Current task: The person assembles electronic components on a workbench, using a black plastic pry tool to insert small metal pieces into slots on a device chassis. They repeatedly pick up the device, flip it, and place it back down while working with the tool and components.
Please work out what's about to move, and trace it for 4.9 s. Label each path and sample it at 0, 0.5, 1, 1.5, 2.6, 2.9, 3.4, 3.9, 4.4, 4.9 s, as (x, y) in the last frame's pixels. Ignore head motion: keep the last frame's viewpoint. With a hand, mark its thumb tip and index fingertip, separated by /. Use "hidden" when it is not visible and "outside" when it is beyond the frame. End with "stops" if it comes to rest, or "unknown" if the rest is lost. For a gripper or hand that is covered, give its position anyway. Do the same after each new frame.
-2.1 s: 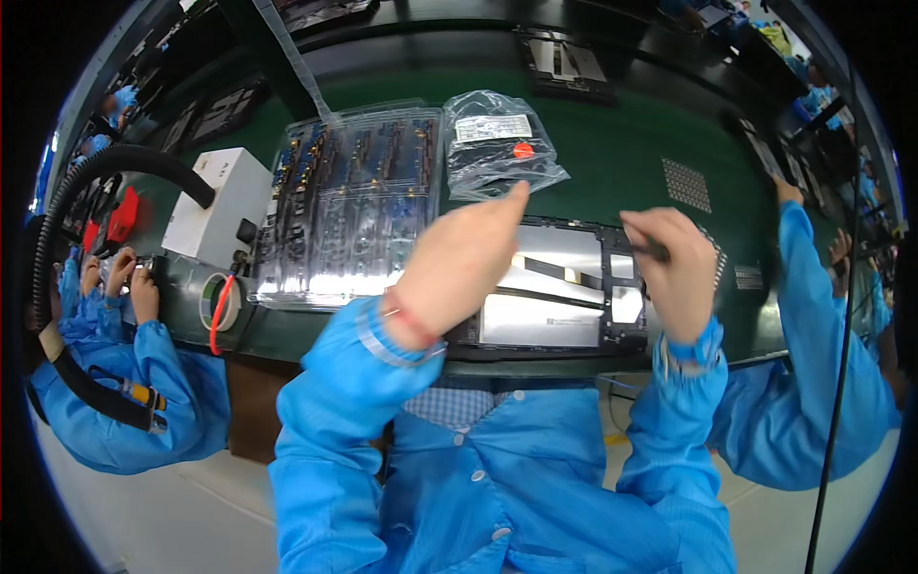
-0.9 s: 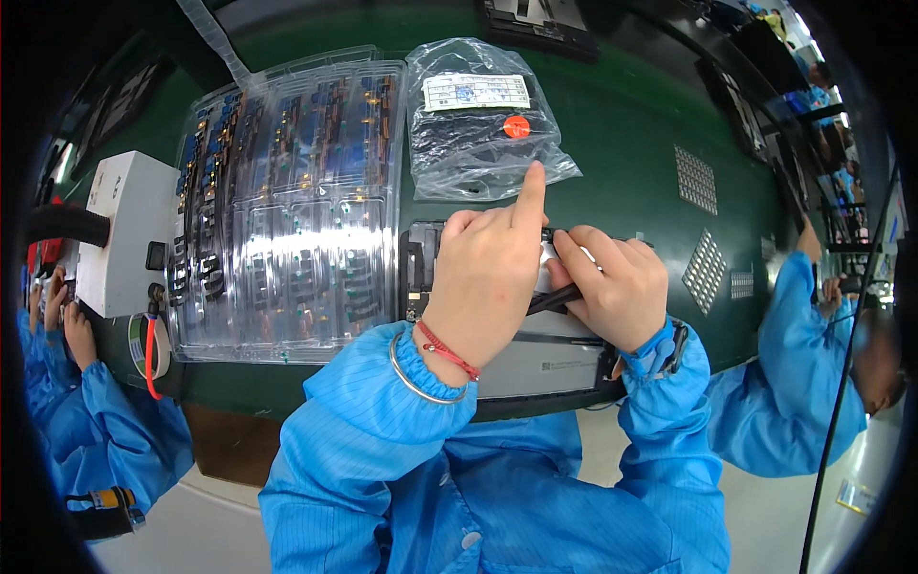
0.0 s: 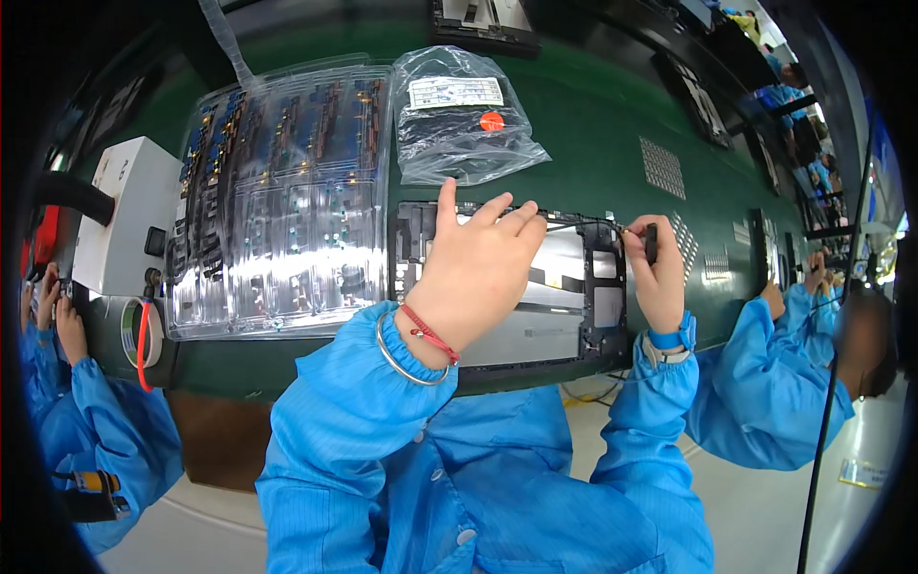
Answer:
black tweezers-like pry tool: (651, 241) (638, 241) (626, 237) (619, 229) (526, 243) (545, 269) (650, 269) (757, 322) (653, 252) (539, 257)
black and silver tablet chassis: (516, 287) (516, 287) (516, 287) (516, 287) (500, 291) (510, 325) (557, 349) (614, 406) (573, 381) (518, 327)
left hand: (506, 255)/(533, 215) (506, 253)/(525, 229) (514, 259)/(518, 249) (529, 253)/(534, 238) (488, 403)/(513, 367) (512, 410)/(524, 380) (590, 418)/(599, 391) (575, 441)/(626, 428) (606, 387)/(599, 363) (505, 434)/(511, 403)
right hand: (624, 236)/(628, 226) (610, 239)/(626, 217) (608, 233)/(627, 210) (606, 226)/(627, 203) (548, 235)/(530, 211) (559, 259)/(539, 241) (634, 258)/(627, 214) (635, 304)/(664, 257) (631, 257)/(611, 195) (552, 262)/(527, 219)

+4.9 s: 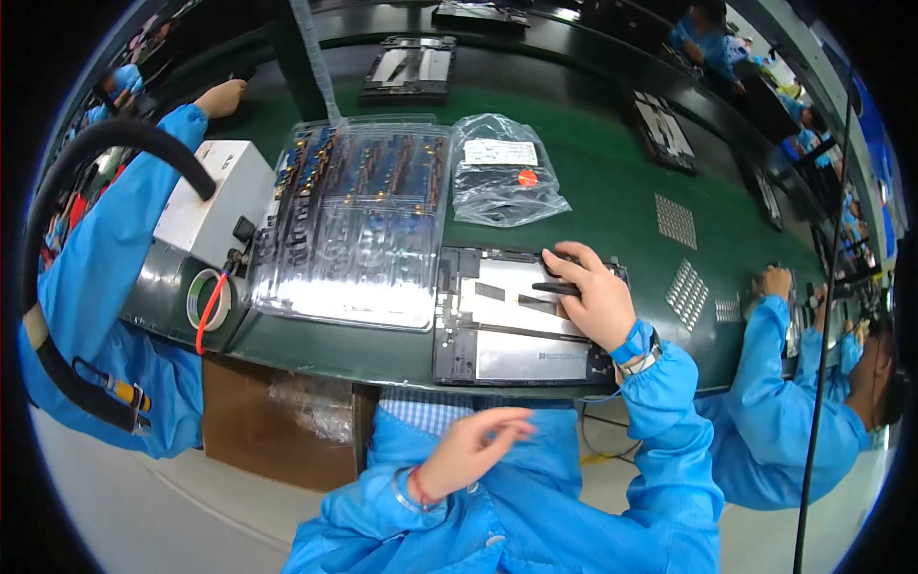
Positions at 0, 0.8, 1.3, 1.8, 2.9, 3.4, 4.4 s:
black tweezers-like pry tool: (556, 288) (599, 155) (612, 106) (618, 101) hidden (700, 355) hidden
black and silver tablet chassis: (528, 317) (576, 198) (515, 78) (387, 81) stops
black and silver tablet chassis: (664, 129) (664, 129) (664, 129) (635, 108) (595, 83) (559, 292) (530, 309)
left hand: (518, 438)/(526, 413) (396, 383)/(401, 358) (353, 364)/(350, 338) (348, 368)/(334, 348) (335, 378)/(332, 364) (507, 344)/(498, 277) (461, 380)/(478, 353)
right hand: (567, 294)/(547, 257) (697, 281)/(683, 271) (587, 99)/(588, 110) (596, 99)/(598, 102) (639, 130)/(647, 138) (719, 344)/(652, 316) (595, 369)/(548, 401)

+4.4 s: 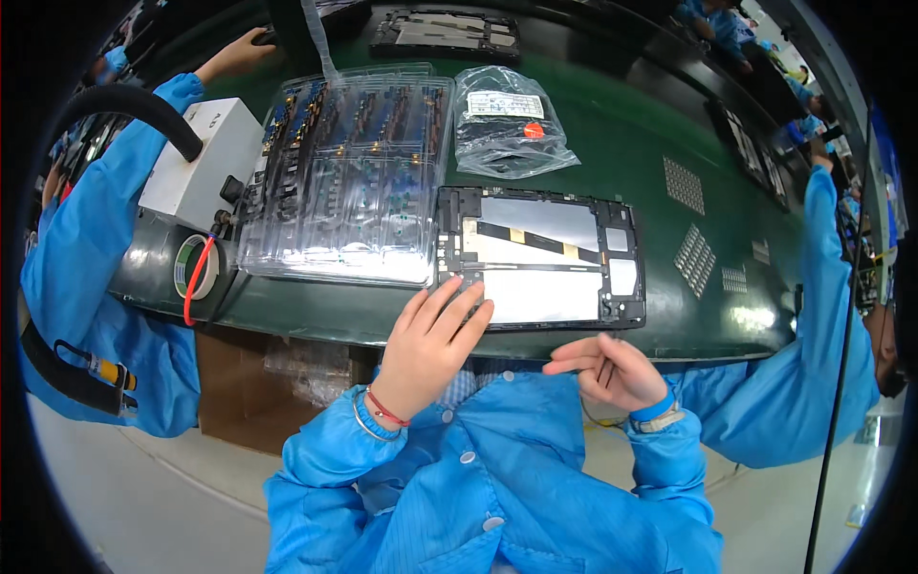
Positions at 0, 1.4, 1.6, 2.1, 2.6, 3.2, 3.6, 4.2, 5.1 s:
black tweezers-like pry tool: hidden (524, 150) (522, 152) (659, 259) (265, 372) (343, 346) (605, 170) (584, 193) (592, 196)
left hand: (466, 334)/(484, 305) (514, 213)/(494, 175) (513, 214)/(495, 177) (509, 208)/(492, 181) (259, 369)/(247, 347) (259, 361)/(249, 335) (532, 216)/(528, 194) (531, 217)/(540, 190) (529, 221)/(531, 174)
right hand: (605, 323)/(557, 356) (501, 160)/(496, 147) (500, 162)/(495, 150) (612, 261)/(611, 237) (246, 389)/(233, 380) (318, 366)/(304, 347) (573, 174)/(571, 165) (563, 201)/(560, 189) (568, 201)/(564, 191)

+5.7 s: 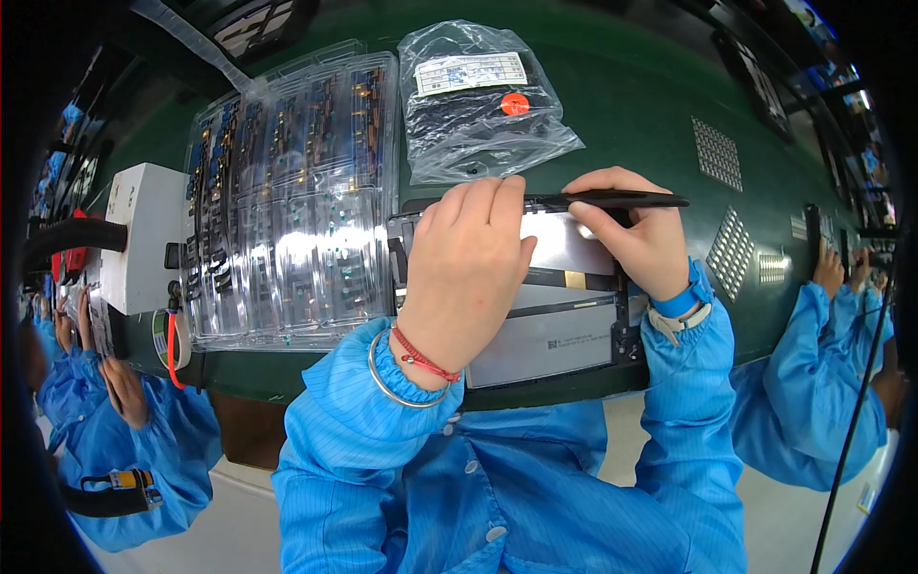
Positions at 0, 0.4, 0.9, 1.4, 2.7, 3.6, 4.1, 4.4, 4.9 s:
black tweezers-like pry tool: (610, 199) (610, 200) (612, 198) (615, 195) (590, 307) (614, 202) stops

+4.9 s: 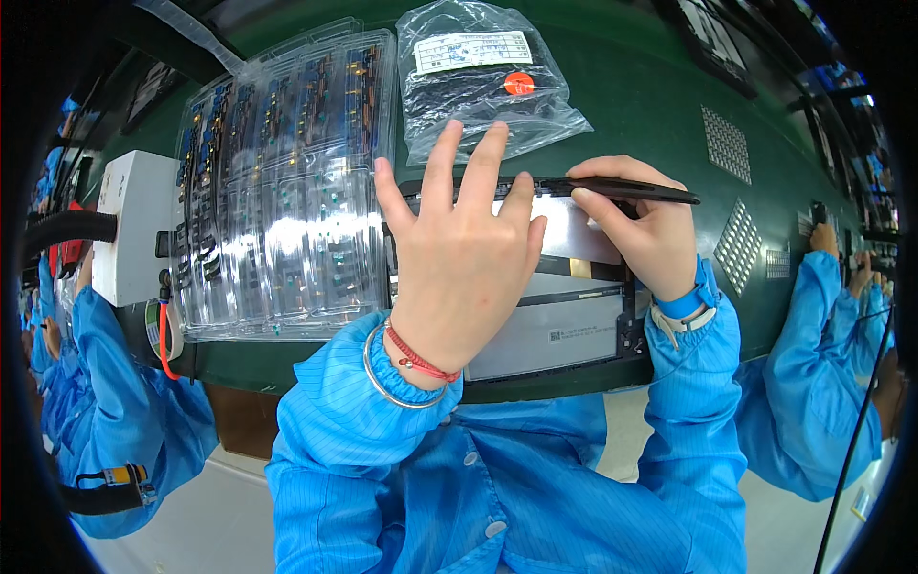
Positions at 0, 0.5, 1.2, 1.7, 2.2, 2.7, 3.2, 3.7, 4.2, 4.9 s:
black tweezers-like pry tool: (621, 188) (618, 187) (621, 185) (620, 162) (622, 142) (638, 162) (747, 250) (692, 481) (629, 440) (580, 382)
thin black flex cable: hidden hidden hidden hidden hidden hidden hidden (223, 186) (150, 188) (510, 303)
left hand: (525, 220)/(521, 188) (524, 224)/(521, 188) (521, 225)/(520, 185) (342, 429)/(319, 404) (208, 237)/(206, 216) (216, 198)/(224, 170) (223, 166)/(221, 155) (212, 161)/(206, 159) (140, 205)/(134, 194) (502, 416)/(509, 398)
right hand: (581, 198)/(575, 174) (579, 197)/(574, 174) (583, 193)/(580, 172) (596, 160)/(581, 168) (603, 150)/(606, 162) (618, 164)/(621, 173) (697, 252)/(701, 267) (654, 477)/(650, 477) (580, 439)/(578, 449) (513, 374)/(494, 345)

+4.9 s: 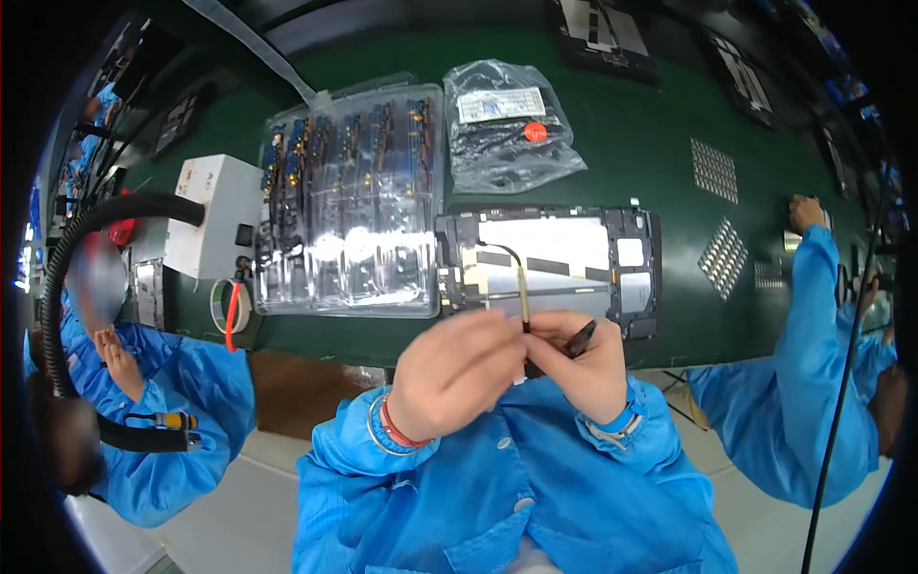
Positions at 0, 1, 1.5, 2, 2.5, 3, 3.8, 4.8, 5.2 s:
black tweezers-like pry tool: (571, 347) (485, 442) (513, 437) (536, 423) (524, 457) (580, 422) (602, 238) (658, 225) (667, 239)
thin black flex cable: (522, 287) (452, 423) (473, 428) (484, 411) (474, 413) (525, 389) (570, 209) (595, 207) (599, 211)
left hand: (514, 366)/(518, 347) (310, 407)/(306, 404) (425, 412)/(402, 382) (477, 412)/(476, 396) (459, 406)/(458, 408) (314, 253)/(316, 248) (531, 226)/(539, 174) (539, 236)/(564, 191) (531, 247)/(560, 204)
right hand: (523, 339)/(511, 319) (467, 438)/(452, 425) (472, 440)/(461, 434) (487, 417)/(485, 403) (477, 421)/(479, 415) (534, 395)/(537, 391) (603, 218)/(598, 204) (633, 216)/(625, 195) (650, 251)/(654, 234)

